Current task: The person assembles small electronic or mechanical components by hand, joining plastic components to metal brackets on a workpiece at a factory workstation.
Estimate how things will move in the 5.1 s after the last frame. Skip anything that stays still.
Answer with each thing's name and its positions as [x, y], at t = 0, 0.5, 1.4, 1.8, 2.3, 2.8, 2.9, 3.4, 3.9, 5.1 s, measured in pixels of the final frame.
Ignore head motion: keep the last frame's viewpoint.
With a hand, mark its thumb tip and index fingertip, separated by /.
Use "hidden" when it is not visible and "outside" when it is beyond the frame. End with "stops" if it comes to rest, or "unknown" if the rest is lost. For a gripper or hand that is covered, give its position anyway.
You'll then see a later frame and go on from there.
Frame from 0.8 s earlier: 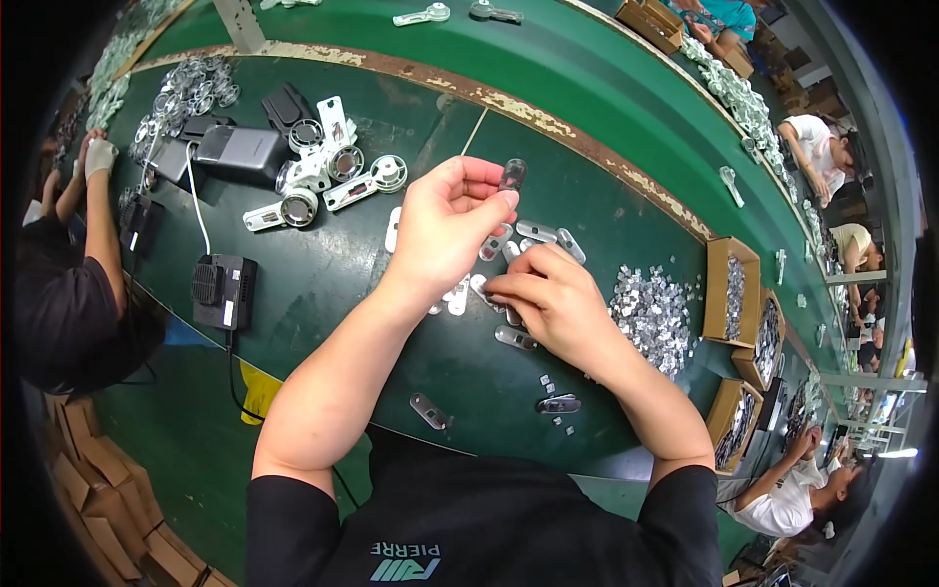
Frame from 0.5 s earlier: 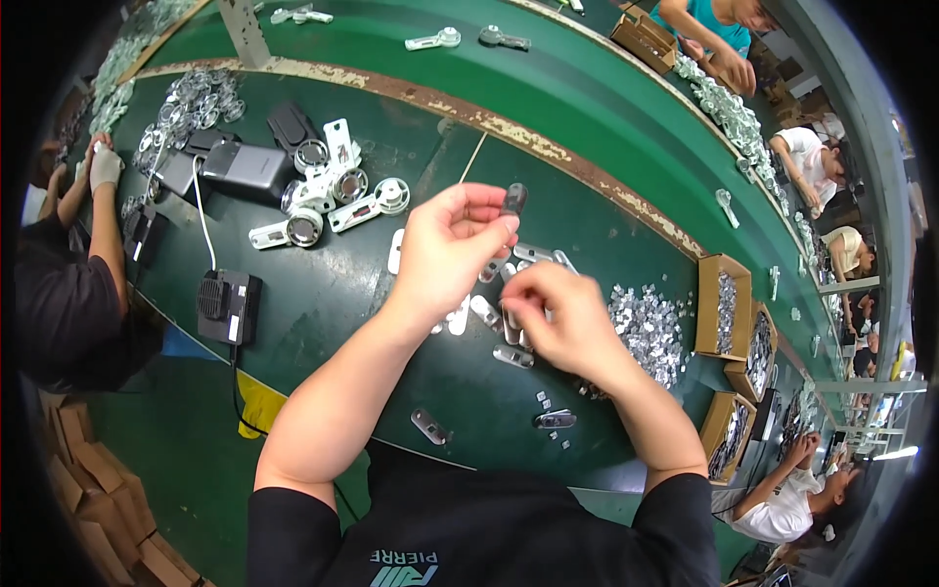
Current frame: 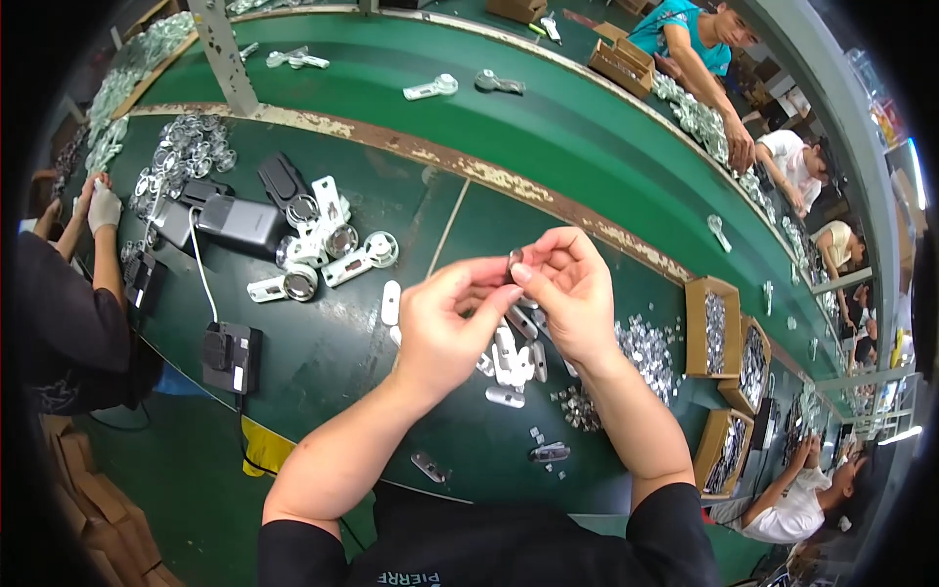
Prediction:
white plastic fan housing: [499, 84] [508, 91] [580, 304] [586, 307] [607, 303] [737, 264] stops
white plastic fan housing: [431, 88] [431, 88] [431, 88] [431, 88] [431, 88] [431, 88] [431, 88] [431, 88] [431, 88] [559, 282]
oval metal plate: hidden hidden hidden hidden hidden [558, 364] [558, 364] [559, 363] [572, 323] hidden
left hand: [507, 291]/[504, 262] [504, 290]/[502, 281] [510, 317]/[518, 314] [508, 328]/[514, 318] [519, 325]/[509, 315] [543, 359]/[560, 348] [539, 360]/[553, 350] [541, 358]/[552, 346] [561, 346]/[568, 318] [517, 298]/[523, 295]
right hand: [516, 269]/[534, 246] [532, 94]/[524, 62] [535, 307]/[547, 254] [523, 307]/[535, 256] [535, 300]/[552, 245] [631, 215]/[635, 199] [605, 295]/[608, 288] [556, 395]/[561, 392] [576, 332]/[591, 310] [538, 290]/[546, 234]

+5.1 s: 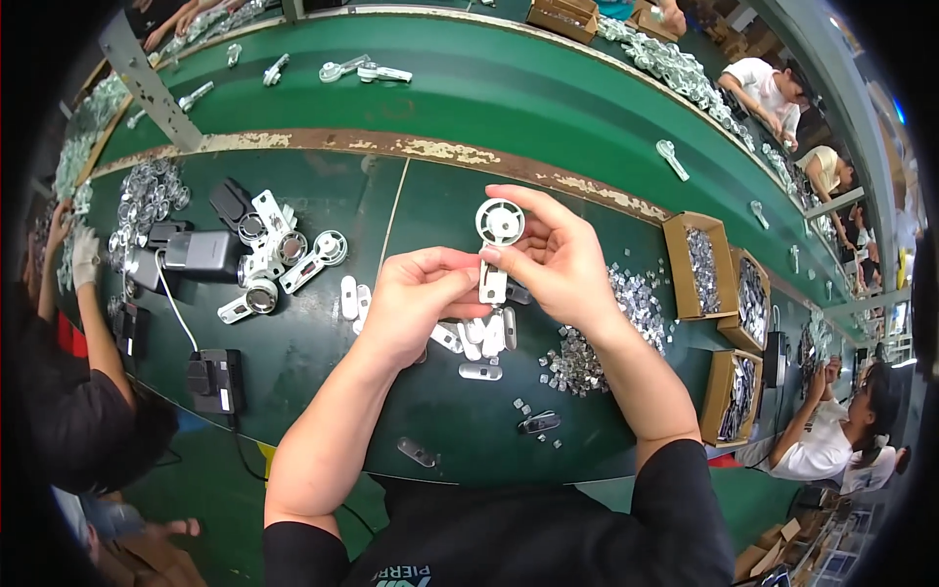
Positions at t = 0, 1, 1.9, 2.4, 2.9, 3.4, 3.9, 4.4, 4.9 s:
white plastic fan housing: [497, 244] [498, 232] [630, 143] stops
white plastic fan housing: [384, 72] [384, 72] [384, 72] [384, 72] [384, 72] [384, 72] [504, 87] [461, 223] [490, 224]
oval metal plate: hidden hidden hidden [480, 278] [491, 282] [489, 259] [448, 243] hidden hidden
left hand: [473, 268]/[480, 263] [492, 283]/[466, 281] [431, 335]/[434, 323] [467, 294]/[470, 275] [479, 299]/[479, 277] [479, 282]/[478, 255] [439, 247]/[441, 241] [448, 254]/[458, 250] [446, 271]/[462, 268]
right hand: [491, 256]/[490, 195] [483, 255]/[487, 185] [505, 358]/[509, 352] [500, 383]/[494, 375] [511, 350]/[511, 342] [489, 272]/[493, 224] [511, 102]/[506, 65] [468, 242]/[458, 180] [476, 242]/[470, 163]

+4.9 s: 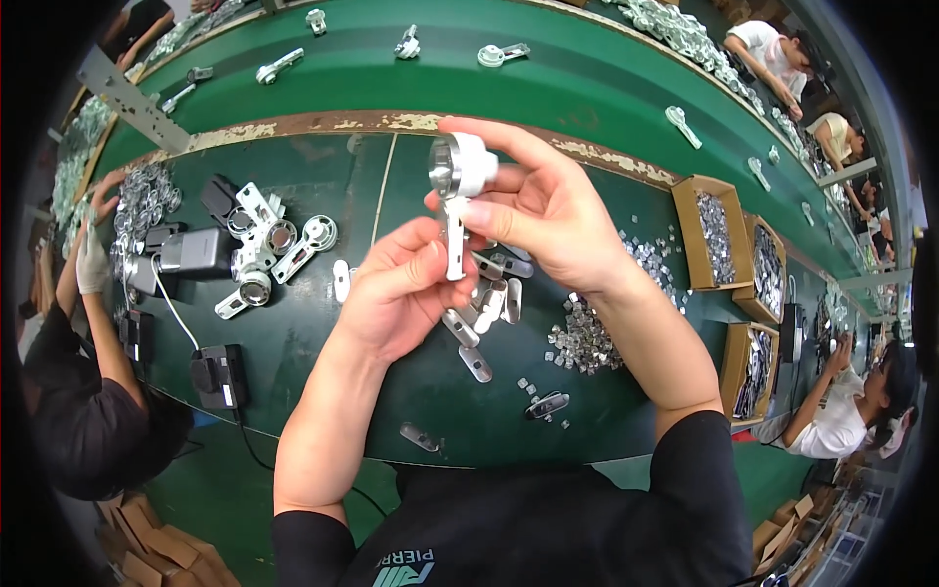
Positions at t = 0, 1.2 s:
white plastic fan housing: [458, 194] [642, 100]
left hand: [435, 247]/[454, 242] [427, 212]/[421, 201]
right hand: [463, 214]/[453, 131] [504, 254]/[506, 246]

